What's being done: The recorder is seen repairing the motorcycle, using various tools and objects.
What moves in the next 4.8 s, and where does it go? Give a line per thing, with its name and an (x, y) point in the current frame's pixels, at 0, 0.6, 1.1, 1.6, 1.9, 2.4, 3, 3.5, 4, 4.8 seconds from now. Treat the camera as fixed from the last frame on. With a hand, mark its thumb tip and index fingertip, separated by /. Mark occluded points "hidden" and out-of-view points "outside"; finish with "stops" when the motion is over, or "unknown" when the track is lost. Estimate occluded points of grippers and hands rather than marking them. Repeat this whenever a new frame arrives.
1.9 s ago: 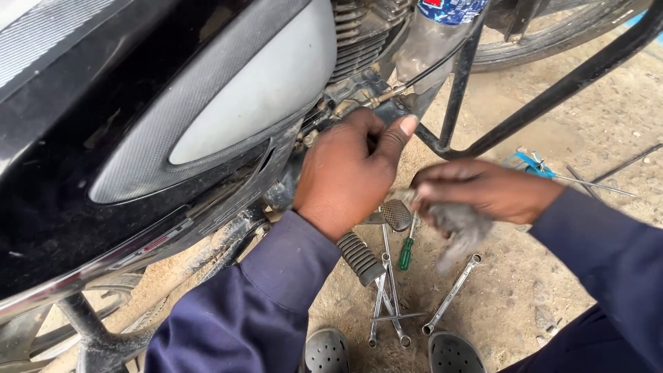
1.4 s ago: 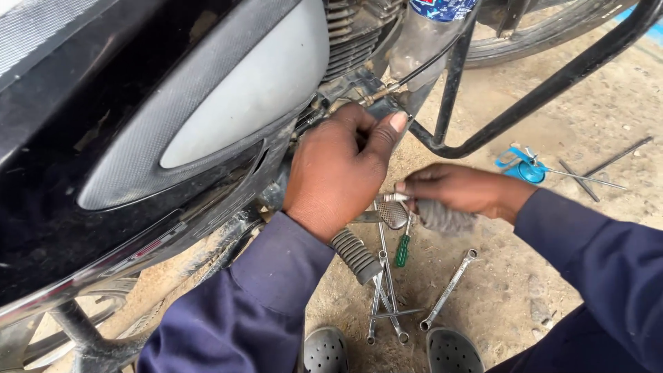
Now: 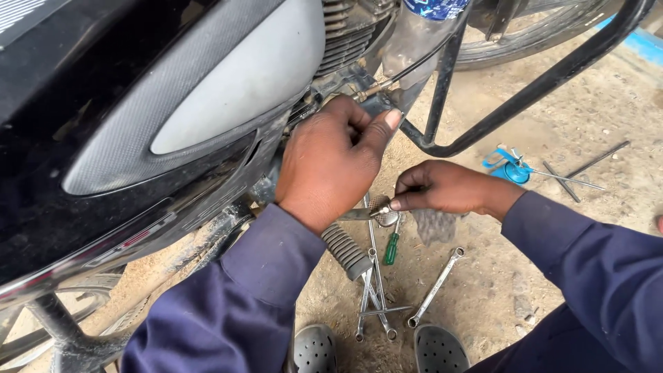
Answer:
small spark plug: (382, 210) (403, 149) (407, 117) (414, 127) (411, 134) (418, 133) (422, 138) (398, 119) (380, 131) (389, 149)
dirty grey rag: (435, 225) (437, 192) (448, 177) (490, 131) (478, 134) (468, 119) (486, 108) (523, 112) (479, 142) (485, 165)
left hand: (395, 116)/(366, 137) (383, 96)/(358, 115) (408, 117)/(413, 107) (424, 145)/(430, 129) (426, 157)/(417, 132) (424, 152)/(420, 136) (427, 155)/(428, 135) (402, 126)/(398, 129) (418, 135)/(418, 138) (421, 154)/(414, 152)
right hand: (395, 208)/(403, 210) (414, 154)/(406, 162) (463, 117)/(435, 122) (503, 89)/(478, 88) (495, 100)/(464, 89) (511, 104)/(477, 82) (501, 80)/(487, 75) (560, 58)/(551, 51) (505, 114)/(510, 93) (493, 129)/(484, 124)

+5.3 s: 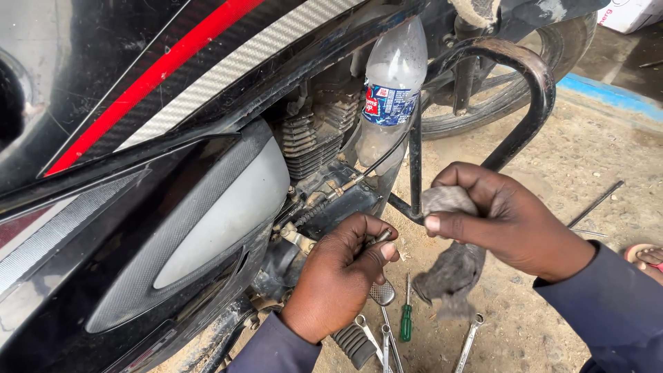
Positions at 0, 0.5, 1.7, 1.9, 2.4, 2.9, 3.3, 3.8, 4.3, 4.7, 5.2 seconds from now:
small spark plug: (379, 238) (397, 245) (389, 228) (384, 227) (387, 231) (396, 233) (393, 233) (391, 236) (388, 237) (377, 245) (383, 244)
dirty grey rag: (454, 254) (436, 241) (455, 260) (426, 239) (473, 243) (454, 255) (454, 255) (455, 248) (454, 241) (427, 244) (449, 266)
left hand: (394, 248)/(394, 240) (395, 248)/(391, 217) (384, 234)/(391, 223) (380, 233)/(386, 224) (383, 237)/(387, 228) (388, 239)/(391, 225) (381, 230)/(394, 226) (381, 231)/(394, 228) (378, 229)/(392, 228) (371, 223)/(389, 233) (379, 231)/(389, 240)
right hand: (440, 220)/(436, 207) (415, 260)/(405, 229) (440, 223)/(425, 200) (429, 250)/(406, 217) (471, 204)/(450, 189) (450, 225)/(430, 205) (453, 224)/(434, 205) (463, 211)/(434, 202) (459, 210)/(438, 193) (441, 240)/(420, 224) (433, 231)/(413, 214)

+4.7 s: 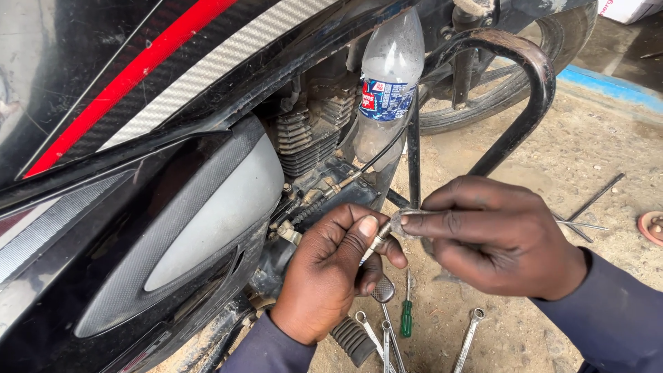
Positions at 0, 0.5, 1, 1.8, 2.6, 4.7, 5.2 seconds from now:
small spark plug: (376, 242) (381, 241) hidden hidden (360, 250) hidden hidden
dirty grey rag: (427, 240) (449, 263) (455, 229) (461, 190) (450, 228) (366, 198) (368, 204)
left hand: (369, 220)/(388, 230) (378, 228)/(388, 237) (398, 251)/(391, 245) (397, 246)/(396, 244) (402, 250)/(380, 247) unknown
right hand: (441, 237)/(419, 221) (433, 228)/(411, 211) (449, 208)/(434, 166) (497, 138)/(477, 118) (443, 194)/(434, 190) (339, 169)/(322, 115) (342, 174)/(320, 119)

